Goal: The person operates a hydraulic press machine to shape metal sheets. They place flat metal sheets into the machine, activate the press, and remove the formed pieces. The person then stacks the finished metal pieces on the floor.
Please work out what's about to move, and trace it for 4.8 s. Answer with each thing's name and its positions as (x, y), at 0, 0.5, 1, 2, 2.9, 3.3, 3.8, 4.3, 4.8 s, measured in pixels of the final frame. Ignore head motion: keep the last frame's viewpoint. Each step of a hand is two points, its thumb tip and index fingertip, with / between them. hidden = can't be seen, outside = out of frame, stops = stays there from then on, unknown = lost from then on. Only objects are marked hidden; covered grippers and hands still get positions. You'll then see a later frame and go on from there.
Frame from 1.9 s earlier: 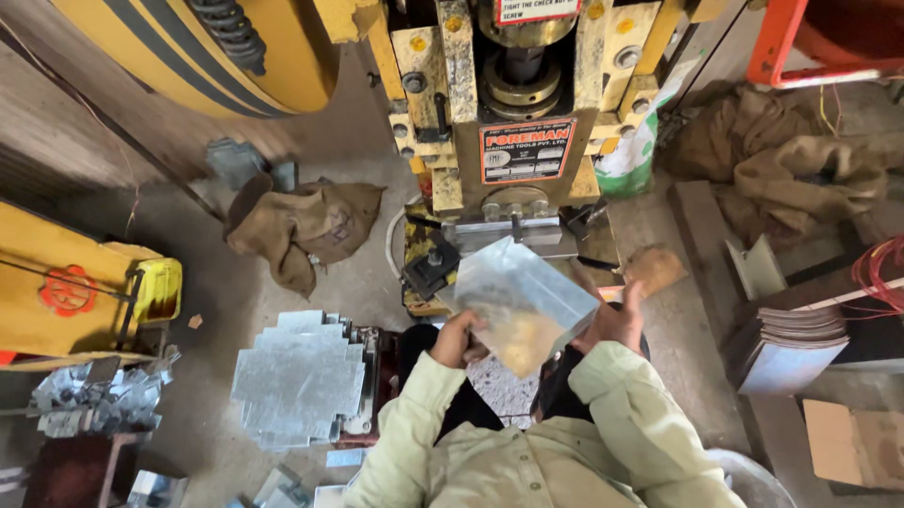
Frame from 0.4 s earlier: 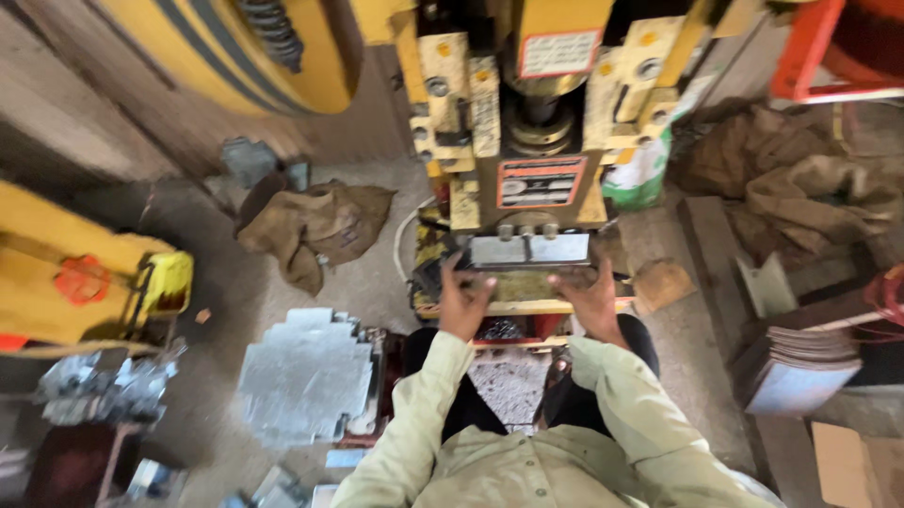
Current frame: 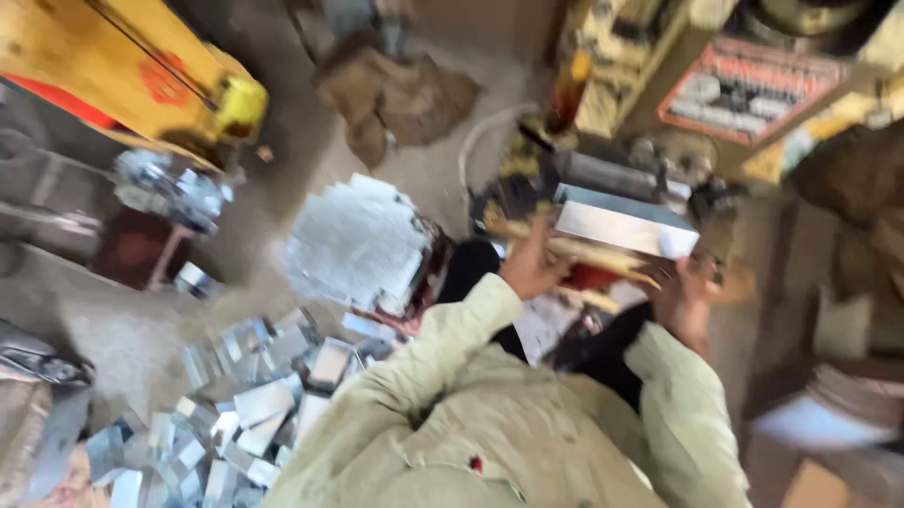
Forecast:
galvanized metal sheet: (624, 226) (500, 271) hidden hidden hidden hidden hidden hidden hidden
galvanized metal sheet: (357, 243) (357, 243) (357, 243) (433, 264) (622, 257) (628, 255) (626, 248) (623, 250) (632, 269)
left hand: (567, 273)/(551, 227) (535, 348)/(545, 328) (434, 254)/(420, 234) (384, 281)/(378, 283) (555, 262)/(556, 260) (541, 243)/(561, 256) (538, 241)/(547, 276) (580, 294)/(581, 267) (561, 283)/(566, 270)
right hand: (680, 264)/(672, 248) (575, 286)/(575, 274) (499, 341)/(486, 338) (556, 342)/(549, 323) (673, 295)/(678, 284) (703, 292)/(677, 284) (686, 264)/(677, 252) (607, 369)/(596, 352) (658, 328)/(685, 300)

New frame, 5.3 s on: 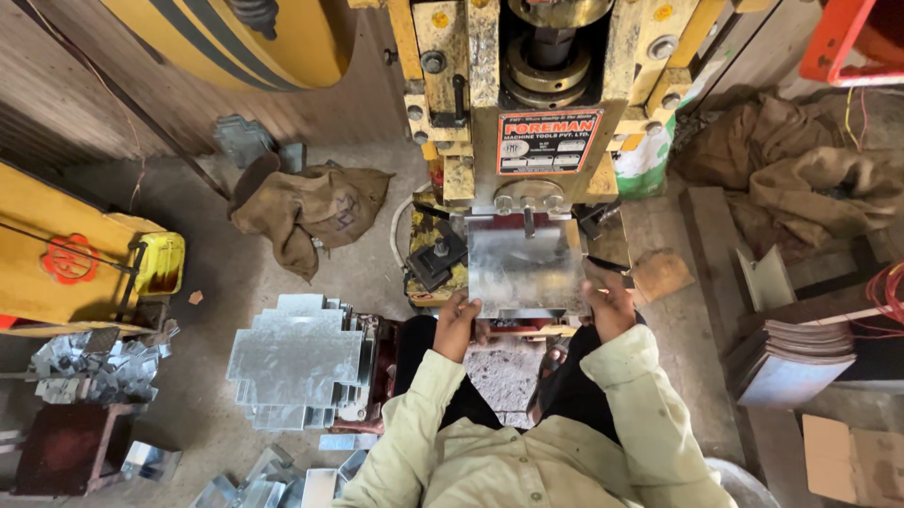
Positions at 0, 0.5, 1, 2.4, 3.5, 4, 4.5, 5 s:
galvanized metal sheet: (524, 265) (523, 266) (540, 257) (525, 256) (536, 261) (524, 243) stops
left hand: (476, 300)/(481, 295) (451, 286)/(480, 301) (455, 286)/(489, 284) (510, 320)/(515, 308) (482, 310)/(478, 279) (481, 275)/(465, 252) (481, 277)/(460, 253) (495, 273)/(463, 240)
right hand: (586, 286)/(586, 271) (618, 269)/(589, 287) (593, 274)/(589, 267) (536, 304)/(535, 308) (572, 297)/(592, 264) (551, 277)/(576, 239) (550, 276)/(576, 250) (549, 268)/(588, 230)

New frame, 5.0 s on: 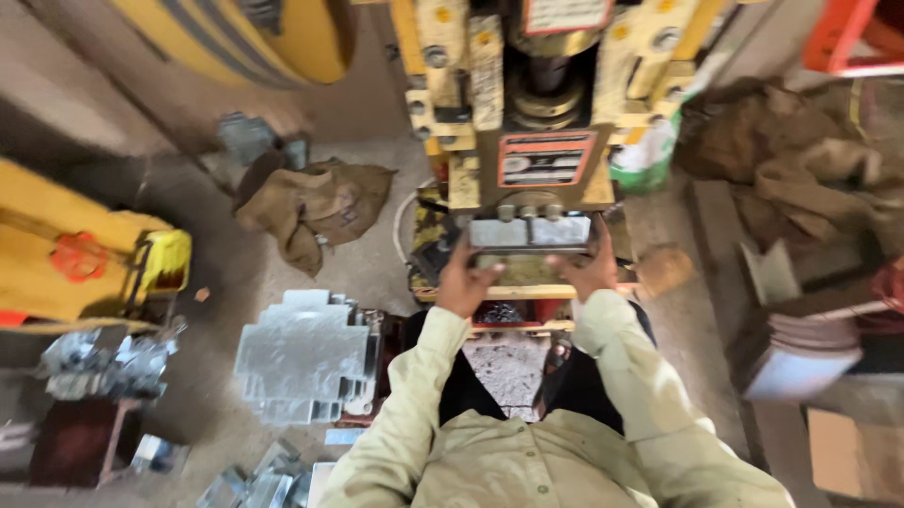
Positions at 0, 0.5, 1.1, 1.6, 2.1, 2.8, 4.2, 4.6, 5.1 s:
galvanized metal sheet: (530, 237) (507, 295) outside hidden hidden hidden hidden hidden hidden
galvanized metal sheet: (302, 357) (302, 357) (302, 357) (304, 354) (274, 364) (531, 285) (539, 255) (523, 272) (525, 270)
left hand: (499, 267)/(466, 234) (494, 358)/(474, 335) (464, 351)/(453, 342) (301, 356)/(272, 346) (252, 382)/(235, 388) (483, 309)/(479, 299) (466, 287)/(495, 280) (512, 312)/(496, 285) (475, 317)/(477, 312)
right hand: (552, 262)/(592, 224) (566, 292)/(577, 274) (388, 472)/(379, 475) (497, 364)/(488, 365) (520, 349)/(513, 346) (589, 316)/(593, 296) (600, 264)/(594, 260) (545, 402)/(524, 399) (578, 319)/(584, 298)

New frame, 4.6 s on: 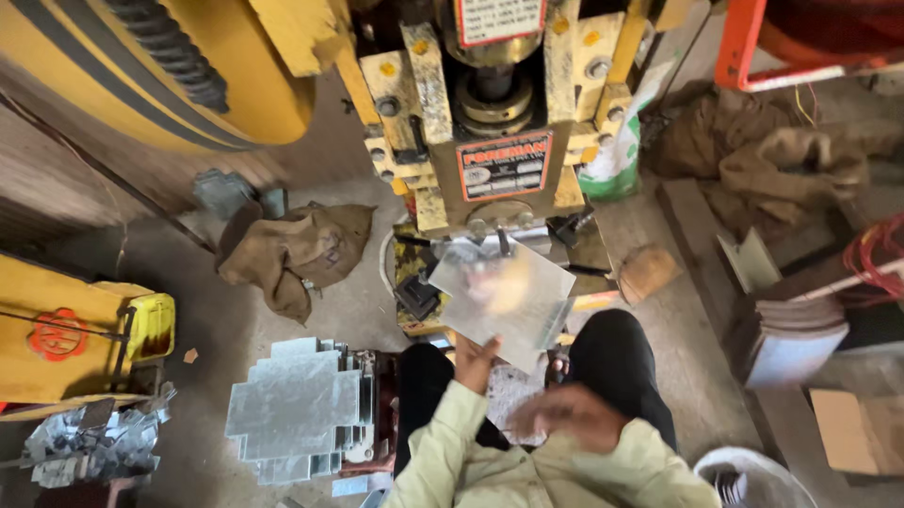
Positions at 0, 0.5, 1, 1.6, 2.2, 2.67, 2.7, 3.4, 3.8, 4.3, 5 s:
galvanized metal sheet: (504, 296) (507, 294) (510, 285) (512, 275) (542, 275) (501, 289) (503, 288) (506, 277) (505, 258) (525, 272) (516, 278)
left hand: (499, 337)/(482, 311) (464, 346)/(466, 340) (458, 330)/(465, 320) (435, 330)/(467, 319) (493, 323)/(504, 308) (476, 336)/(457, 313) (477, 336)/(456, 312) (498, 365)/(509, 356) (505, 336)/(504, 326) (519, 307)/(525, 320) (492, 331)/(465, 298)
right hand: (540, 425)/(520, 425) (566, 335)/(569, 314) (591, 309)/(564, 305) (597, 274)/(564, 283) (566, 314)/(567, 308) (530, 337)/(524, 347) (530, 338)/(523, 346) (530, 319)/(531, 322) (536, 322)/(528, 325) (592, 315)/(562, 317) (543, 314)/(569, 279)

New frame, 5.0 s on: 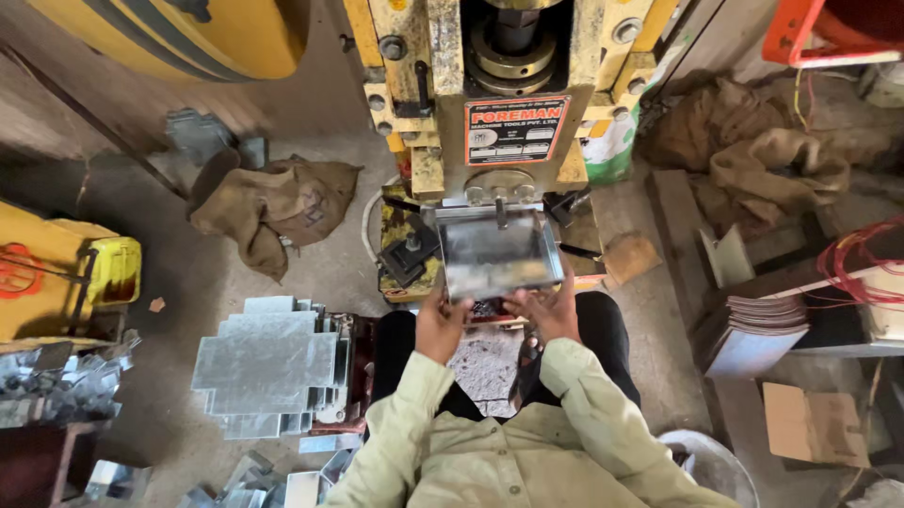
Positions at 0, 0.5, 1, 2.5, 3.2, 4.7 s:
galvanized metal sheet: (500, 254) (494, 238) (492, 232) hidden hidden hidden
galvanized metal sheet: (266, 365) (266, 365) (266, 365) (245, 384) (269, 353) (497, 271)
left hand: (471, 306)/(446, 271) (452, 274)/(437, 247) (460, 266)/(426, 237) (311, 340)/(294, 319) (256, 377)/(244, 379) (435, 298)/(447, 287)
right hand: (524, 293)/(552, 259) (529, 267)/(546, 247) (523, 261)/(558, 226) (473, 376)/(463, 373) (471, 355)/(459, 352) (577, 286)/(560, 281)

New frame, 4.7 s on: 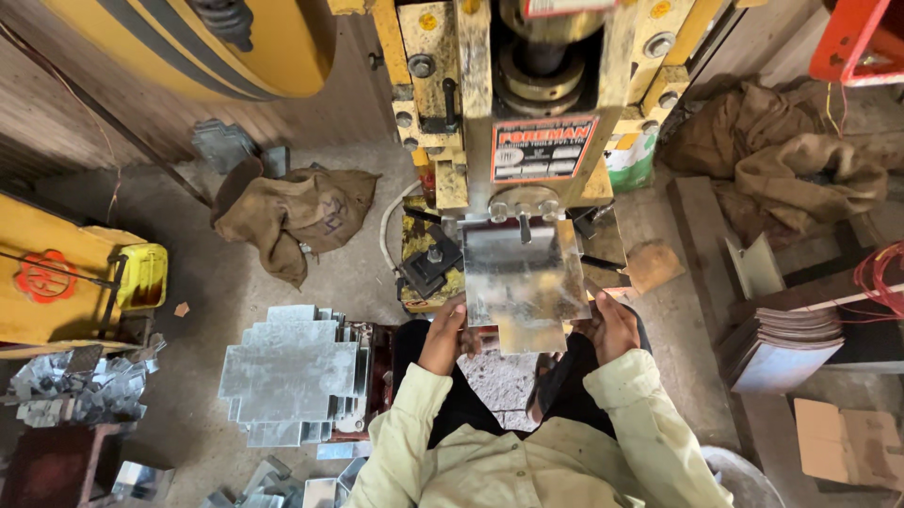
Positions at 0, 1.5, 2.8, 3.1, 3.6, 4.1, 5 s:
galvanized metal sheet: (524, 282) (517, 282) (523, 267) (561, 275) (522, 266) (521, 265) (542, 342)
left hand: (459, 306)/(471, 295) (468, 317)/(471, 306) (433, 296)/(456, 284) (467, 301)/(492, 298) (479, 300)/(469, 277) (496, 352)/(513, 336) (491, 346)/(481, 362)
right hand: (603, 297)/(585, 291) (576, 323)/(580, 297) (593, 256)/(567, 258) (590, 295)/(587, 286) (534, 301)/(526, 307) (533, 300)/(528, 302) (612, 295)/(566, 287)

